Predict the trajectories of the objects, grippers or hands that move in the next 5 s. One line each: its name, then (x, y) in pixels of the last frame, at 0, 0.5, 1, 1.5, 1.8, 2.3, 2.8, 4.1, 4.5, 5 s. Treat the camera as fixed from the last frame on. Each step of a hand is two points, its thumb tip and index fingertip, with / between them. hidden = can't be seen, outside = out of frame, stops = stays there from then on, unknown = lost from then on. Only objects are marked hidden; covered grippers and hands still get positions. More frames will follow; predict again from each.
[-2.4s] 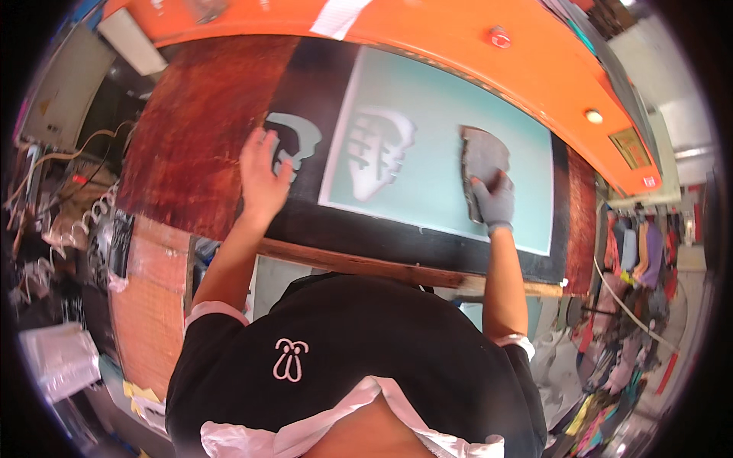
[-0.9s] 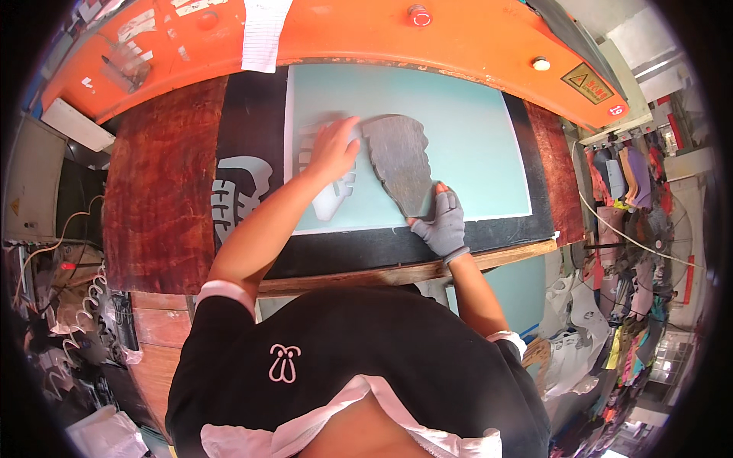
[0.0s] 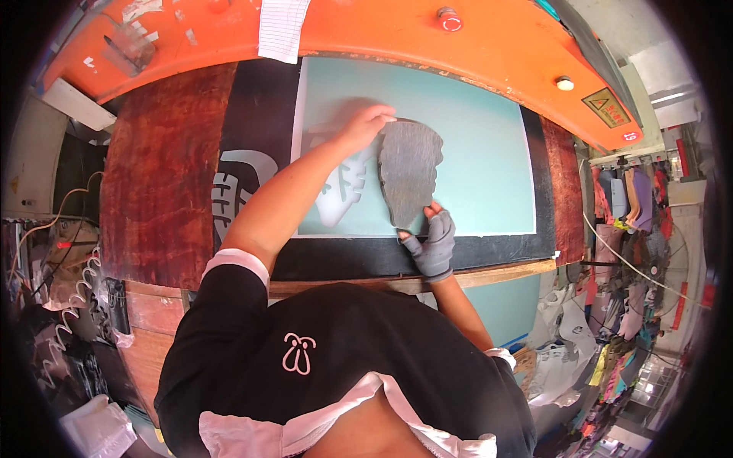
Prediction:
grey shoe-shaped cutting die: (409, 169) (409, 171) (408, 171) (408, 168) (406, 89) (406, 89) (406, 89) (406, 89) (405, 113) (422, 135)
wooden sliding tray with black cutting board: (355, 172) (355, 172) (355, 172) (355, 172) (355, 172) (383, 117) (417, 106) (387, 121) (365, 140) (370, 155)
left hand: (385, 118)/(393, 112) (384, 120)/(393, 110) (383, 115)/(391, 105) (384, 113)/(390, 99) (341, 158)/(344, 136) (355, 180)/(346, 179) (345, 101)/(335, 104) (350, 157)/(342, 160) (368, 204)/(367, 194) (362, 211)/(374, 190)
right hand: (398, 231)/(430, 208) (400, 234)/(426, 207) (399, 230)/(426, 205) (400, 226)/(426, 199) (434, 255)/(446, 244) (436, 172)/(440, 174) (558, 93)/(549, 95) (422, 114)/(443, 92) (369, 120)/(411, 101) (418, 133)/(432, 117)

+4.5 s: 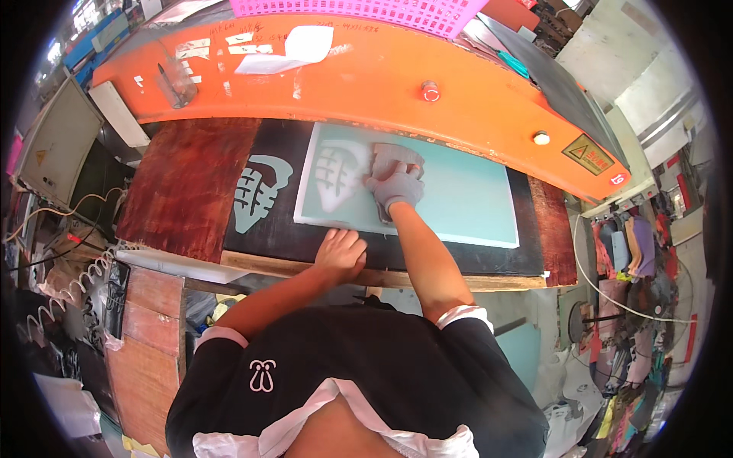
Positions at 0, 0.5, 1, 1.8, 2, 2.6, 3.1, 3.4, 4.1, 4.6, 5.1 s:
grey shoe-shaped cutting die: (395, 174) (410, 194) (442, 205) (443, 208) (442, 209) (442, 209) (442, 209) hidden hidden hidden (436, 165)
wooden sliding tray with black cutting board: (361, 197) (365, 210) (365, 210) (365, 210) (365, 210) (378, 218) (394, 183) (398, 179) (428, 180) (419, 176) (390, 186)
left hand: (360, 254)/(360, 245) (355, 260)/(366, 241) (349, 260)/(362, 245) (349, 282)/(360, 267) (353, 299)/(350, 297) (354, 297)/(346, 295) (350, 222)/(342, 224) (349, 177)/(341, 180) (336, 157)/(330, 162) (342, 163)/(333, 167) (353, 225)/(343, 231)
right hand: (366, 181)/(404, 166) (407, 193)/(421, 180) (424, 218)/(450, 197) (441, 229)/(463, 216) (439, 281)/(450, 270) (437, 287)/(442, 285) (435, 220)/(439, 223) (530, 156)/(521, 158) (451, 182)/(455, 184) (457, 189)/(460, 192) (417, 171)/(446, 157)

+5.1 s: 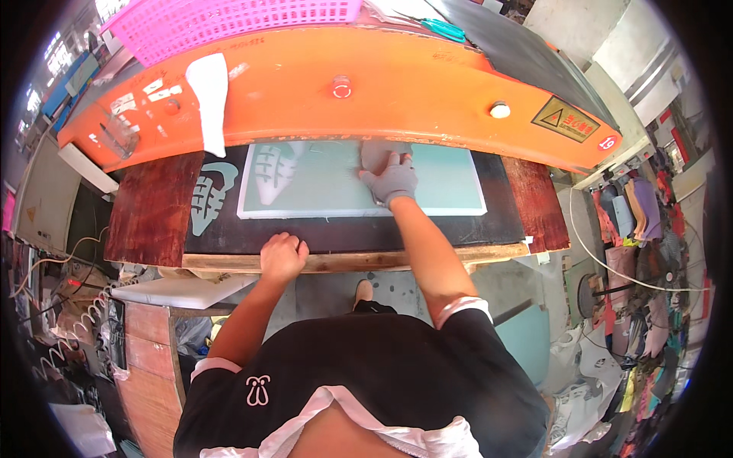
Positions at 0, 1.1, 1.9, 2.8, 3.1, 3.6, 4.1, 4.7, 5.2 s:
grey shoe-shaped cutting die: (385, 164) (444, 213) (443, 224) (441, 165) (441, 165) hidden hidden (444, 173) (453, 226)
wooden sliding tray with black cutting board: (334, 197) (341, 247) (341, 247) (359, 203) (363, 183) (375, 173) (383, 167) (352, 203) (333, 228)
left hand: (302, 243)/(293, 250) (346, 294)/(356, 277) (343, 302)/(354, 285) (343, 258)/(341, 254) (351, 216)/(342, 214) (337, 175)/(330, 175) (333, 168)/(323, 171) (360, 269)/(347, 269) (373, 309)/(380, 286)
right hand: (364, 174)/(397, 153) (433, 219)/(452, 199) (430, 232)/(456, 216) (441, 256)/(447, 254) (457, 180)/(452, 185) (448, 157)/(447, 162) (427, 173)/(432, 177) (434, 187)/(458, 173) (435, 230)/(463, 209)

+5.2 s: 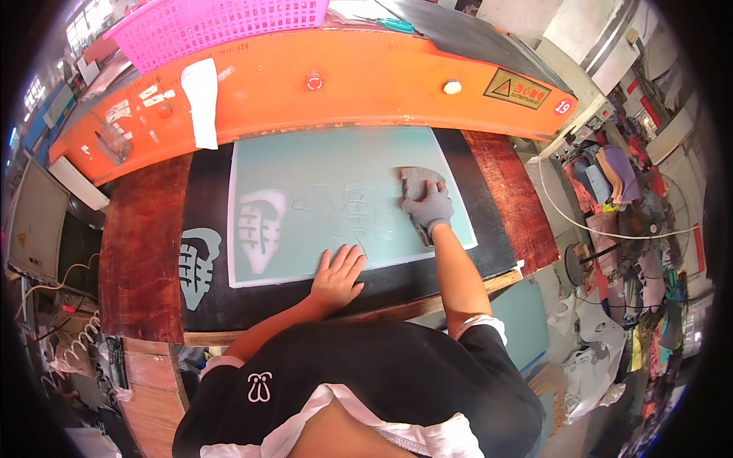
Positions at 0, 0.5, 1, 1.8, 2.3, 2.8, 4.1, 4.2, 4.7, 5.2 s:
grey shoe-shaped cutting die: (421, 195) (471, 207) (496, 212) (492, 207) stops
large teal material sheet: (344, 197) (344, 197) (344, 197) (345, 206) (339, 213) (341, 205) stops
bunch of teal shoe cutouts: hidden hidden hidden hidden hidden (315, 261) (317, 216) (318, 219) (392, 107) (371, 243)
left hand: (359, 285)/(363, 259) (354, 291)/(359, 268) (342, 282)/(338, 260) (243, 276)/(230, 265) (304, 294)/(313, 295) (303, 272)/(318, 267) (326, 227)/(320, 236) (323, 233)/(322, 243) (314, 271)/(313, 277) (356, 257)/(342, 251)
right hand: (407, 204)/(431, 183) (474, 195)/(466, 195) (466, 218)/(472, 207) (468, 235)/(474, 242) (374, 267)/(373, 240) (320, 263)/(321, 252) (325, 210)/(319, 220) (329, 214)/(323, 223) (402, 107)/(393, 113) (381, 248)/(376, 245)

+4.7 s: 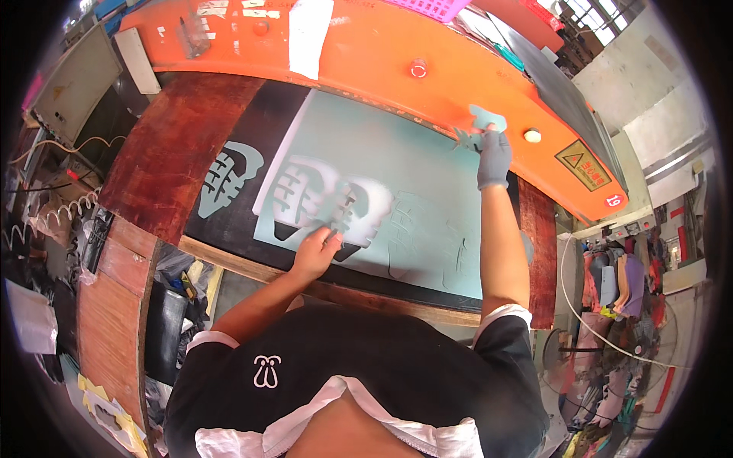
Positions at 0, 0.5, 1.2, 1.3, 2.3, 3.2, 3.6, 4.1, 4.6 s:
bunch of teal shoe cutouts: (480, 128) (415, 240) (433, 220) (431, 222) (496, 226) (479, 238) (505, 199) (562, 184) (462, 226)
left hand: (341, 241)/(335, 246) (384, 247)/(371, 235) (394, 266)/(402, 235) (395, 276)/(406, 247) (417, 274)/(409, 256) (441, 253)/(443, 225) (419, 286)/(433, 260) (425, 287)/(435, 262) (439, 219)/(451, 223)
right hand: (488, 132)/(477, 133) (415, 248)/(410, 244) (440, 220)/(429, 217) (437, 222)/(427, 219) (476, 243)/(477, 231) (475, 242)/(465, 235) (521, 190)/(511, 192) (584, 173)/(574, 167) (434, 247)/(445, 222)

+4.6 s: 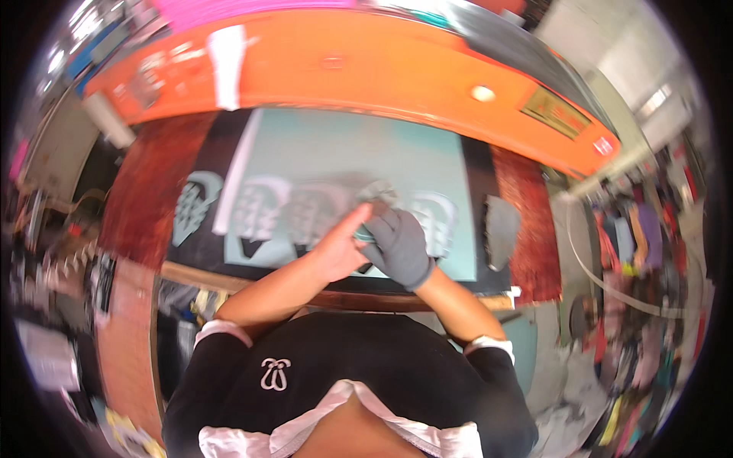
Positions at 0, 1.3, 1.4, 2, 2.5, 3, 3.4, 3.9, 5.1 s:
grey shoe-shaped cutting die: (500, 231) (500, 231) (500, 231) (500, 231) (500, 231) (500, 231) (500, 231) (500, 231) (508, 216)
large teal material sheet: (355, 183) (355, 183) (355, 183) (356, 184) (353, 204) (359, 210) (373, 207) (365, 199) (341, 149)
bunch of teal shoe cutouts: (374, 212) (207, 192) stops
left hand: (365, 208)/(387, 210) (193, 220)/(185, 208) (193, 219)/(183, 205) (243, 237)/(246, 241) (232, 289)/(235, 293) (253, 258)/(256, 257) (286, 246)/(286, 236) (299, 248)/(291, 235) (291, 204)/(289, 182)
right hand: (366, 239)/(367, 210) (382, 238)/(389, 223) (392, 236)/(401, 221) (489, 256)/(487, 260) (489, 303)/(488, 306) (464, 283)/(473, 287) (452, 284)/(464, 281) (420, 296)/(436, 286) (495, 201)/(520, 199)

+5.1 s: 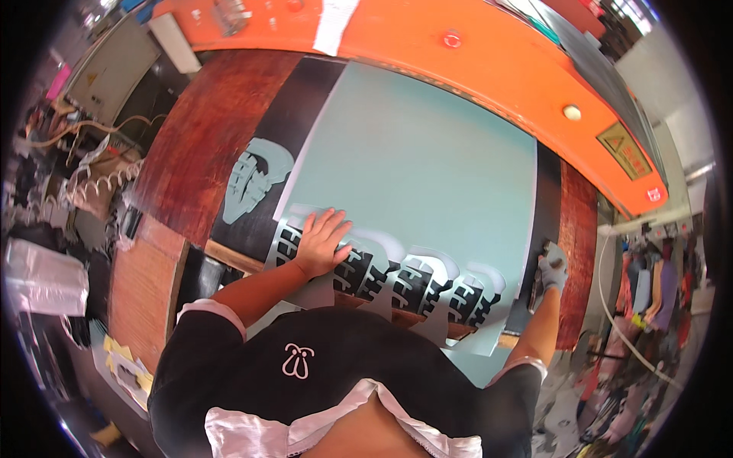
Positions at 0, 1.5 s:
grey shoe-shaped cutting die: (546, 273) (355, 160)
left hand: (346, 248)/(347, 225) (307, 240)/(307, 217)
right hand: (539, 260)/(563, 260) (357, 157)/(389, 145)

